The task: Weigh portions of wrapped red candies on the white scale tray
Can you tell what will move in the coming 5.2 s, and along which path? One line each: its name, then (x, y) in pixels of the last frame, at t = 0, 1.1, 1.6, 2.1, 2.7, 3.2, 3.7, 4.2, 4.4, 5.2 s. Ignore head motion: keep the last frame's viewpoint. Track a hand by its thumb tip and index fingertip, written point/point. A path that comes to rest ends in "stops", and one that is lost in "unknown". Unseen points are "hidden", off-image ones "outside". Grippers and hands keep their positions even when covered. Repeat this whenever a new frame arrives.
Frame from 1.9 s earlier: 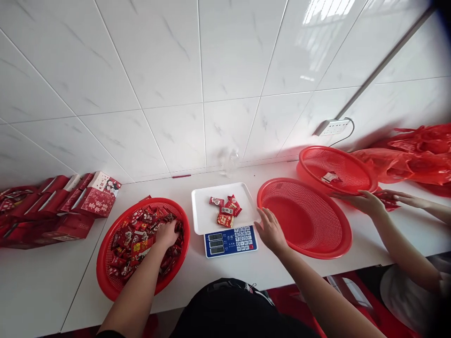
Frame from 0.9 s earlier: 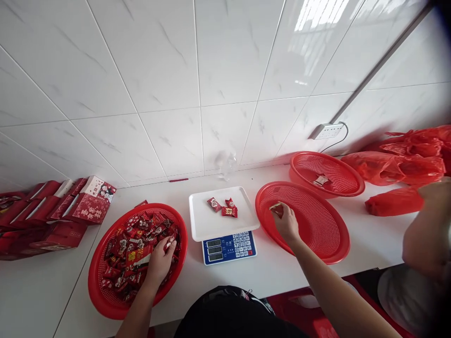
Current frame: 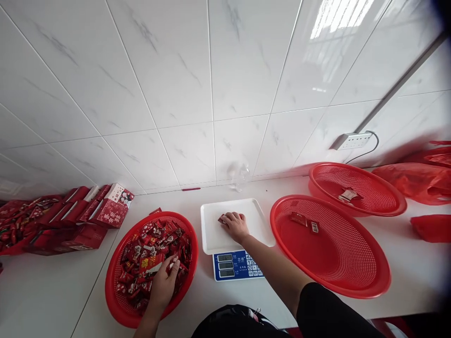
red and yellow candy packet: hidden hidden (170, 241) (213, 245) (231, 230) (237, 229) stops
red candy with gold label: hidden hidden hidden hidden hidden (235, 243) (256, 216) stops
red candy with round white logo: hidden hidden hidden hidden hidden hidden (226, 258) (241, 246) (243, 246) (250, 248)
red candy with white pattern: hidden hidden hidden hidden hidden hidden hidden (208, 268) (208, 269) (214, 245)
dark red and white candy: (223, 221) (303, 250) stops
left hand: (179, 260)/(178, 256) (188, 261)/(187, 246) (163, 243)/(165, 240) (203, 247)/(202, 242) (213, 239)/(212, 237) (211, 253)/(211, 245) (224, 261)/(222, 256) (211, 248)/(218, 247) (212, 251)/(219, 252) (225, 231)/(220, 229)
right hand: (223, 222)/(221, 219) (265, 235)/(265, 226) (254, 246)/(251, 238) (224, 239)/(214, 237) (233, 232)/(233, 235) (237, 242)/(236, 233) (229, 258)/(226, 255) (245, 250)/(247, 252) (248, 248)/(252, 250) (256, 251)/(258, 252)

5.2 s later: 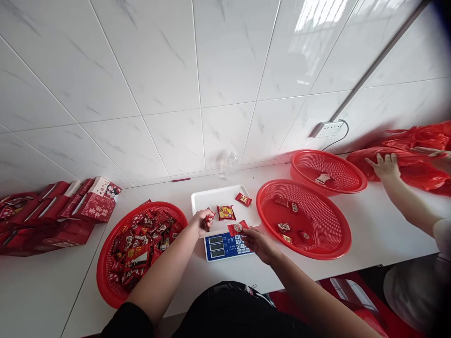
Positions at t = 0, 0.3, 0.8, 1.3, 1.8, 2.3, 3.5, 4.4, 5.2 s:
red candy with round white logo: (237, 228) (239, 228) (240, 219) (223, 193) stops
dark red wrapped candy: (208, 219) (209, 209) (211, 211) (211, 211) (211, 211) (211, 211) (211, 211) hidden hidden
small red wrapped candy: hidden hidden hidden hidden hidden (213, 248) (217, 224) stops
red candy with white pattern: (205, 228) (206, 222) (203, 226) (202, 230) (202, 234) (201, 239) (175, 244) (179, 243) (179, 242)
left hand: (215, 215)/(210, 213) (215, 210)/(211, 206) (210, 213)/(208, 214) (212, 235)/(211, 231) (221, 245)/(222, 233) (200, 235)/(201, 230) (180, 242)/(180, 244) (183, 242)/(184, 244) (184, 241)/(185, 243)
right hand: (243, 230)/(245, 231) (243, 230)/(246, 230) (243, 219)/(245, 221) (218, 229)/(208, 241) (222, 228)/(208, 241) (216, 249)/(210, 241) (226, 204)/(231, 195) (224, 201)/(225, 199) (221, 197)/(224, 190)

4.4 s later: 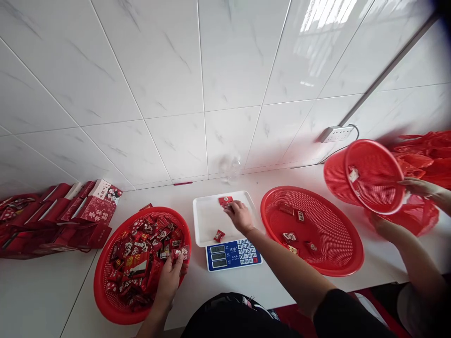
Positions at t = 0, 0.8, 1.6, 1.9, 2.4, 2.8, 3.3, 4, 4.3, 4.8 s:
red candy with white pattern: (180, 253) (180, 253) (183, 251) (184, 253) (184, 253) (213, 260) (230, 222) stops
long orange and silver candy: hidden hidden hidden hidden hidden hidden hidden (172, 238) (158, 237) (189, 235)
left hand: (184, 253)/(185, 254) (185, 252)/(185, 253) (186, 252)/(187, 253) (188, 254)/(187, 255) (188, 256)/(187, 255) (216, 261)/(217, 257) (172, 264)/(167, 247) (175, 243)/(173, 238) (160, 237)/(160, 233) (191, 236)/(192, 232)
right hand: (227, 209)/(228, 206) (224, 204)/(227, 196) (224, 219)/(224, 219) (229, 221)/(226, 221) (290, 222)/(290, 215) (219, 261)/(216, 257) (228, 244)/(228, 235) (232, 252)/(230, 248) (231, 253)/(229, 249) (225, 247)/(221, 241)

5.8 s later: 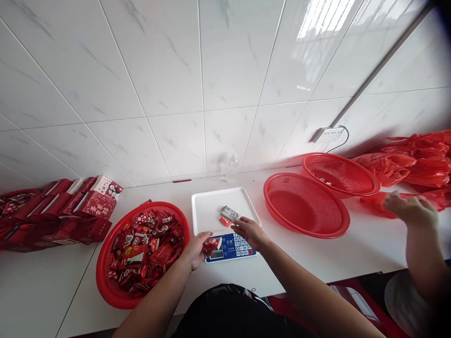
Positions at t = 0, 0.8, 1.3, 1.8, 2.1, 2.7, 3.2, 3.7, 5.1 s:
red and white square candy: (212, 244) (215, 202) stops
dark red wrapped candy: hidden hidden hidden hidden (171, 233) (202, 222) (217, 212) stops
left hand: (212, 232)/(212, 234) (199, 234)/(197, 233) (169, 240)/(169, 236) (178, 236)/(172, 227) (175, 232)/(173, 232) (201, 209)/(199, 213) (214, 203)/(213, 208) (175, 229)/(173, 231) (183, 248)/(181, 248)
right hand: (232, 220)/(233, 220) (223, 232)/(220, 218) (215, 227)/(213, 217) (218, 245)/(214, 237) (226, 252)/(222, 244) (225, 254)/(221, 246) (237, 252)/(232, 244) (283, 228)/(288, 220) (273, 198)/(273, 194)

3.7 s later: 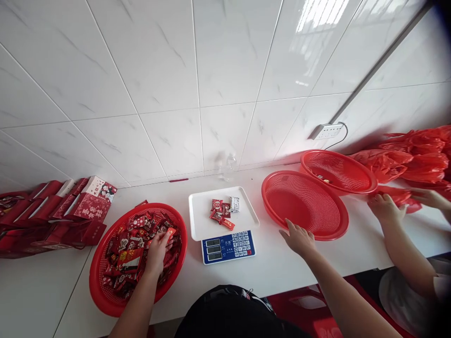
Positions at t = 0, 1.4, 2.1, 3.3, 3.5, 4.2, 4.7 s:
red and white square candy: (217, 205) (217, 205) (210, 204) (275, 223) (287, 226) stops
large plain red packet: hidden hidden hidden hidden hidden (163, 252) (192, 262)
left hand: (172, 232)/(169, 234) (180, 252)/(178, 252) (180, 252)/(178, 252) (170, 246)/(173, 245) (175, 245)/(171, 233) (164, 232)/(164, 235) (203, 235)/(203, 236)
right hand: (282, 228)/(287, 219) (272, 198)/(272, 194) (208, 214)/(211, 200) (280, 211)/(285, 204) (260, 220)/(259, 212) (242, 236)/(238, 231) (211, 235)/(207, 234)

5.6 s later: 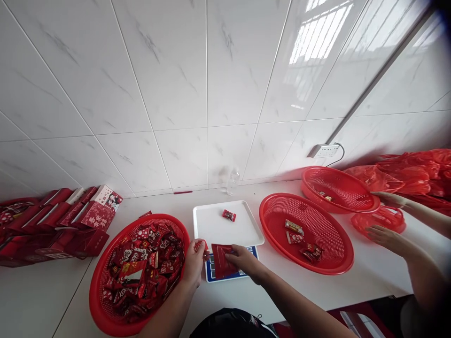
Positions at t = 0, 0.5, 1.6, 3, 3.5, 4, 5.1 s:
large plain red packet: (224, 260) (227, 229) stops
small bright red candy: (206, 252) (213, 265) (235, 268) (229, 269) (233, 271) (236, 265) (222, 216)
red and white square candy: hidden hidden hidden (176, 246) (209, 218) (212, 221) (212, 221)
left hand: (206, 241)/(205, 243) (221, 265)/(217, 257) (175, 253)/(173, 244) (174, 243)/(178, 240) (208, 214)/(209, 214) (206, 225)/(205, 223) (185, 280)/(182, 266)
right hand: (223, 253)/(222, 252) (220, 263)/(219, 266) (236, 268)/(238, 274) (229, 269)/(232, 274) (235, 270)/(238, 276) (239, 264)/(240, 270) (232, 243)/(229, 231)

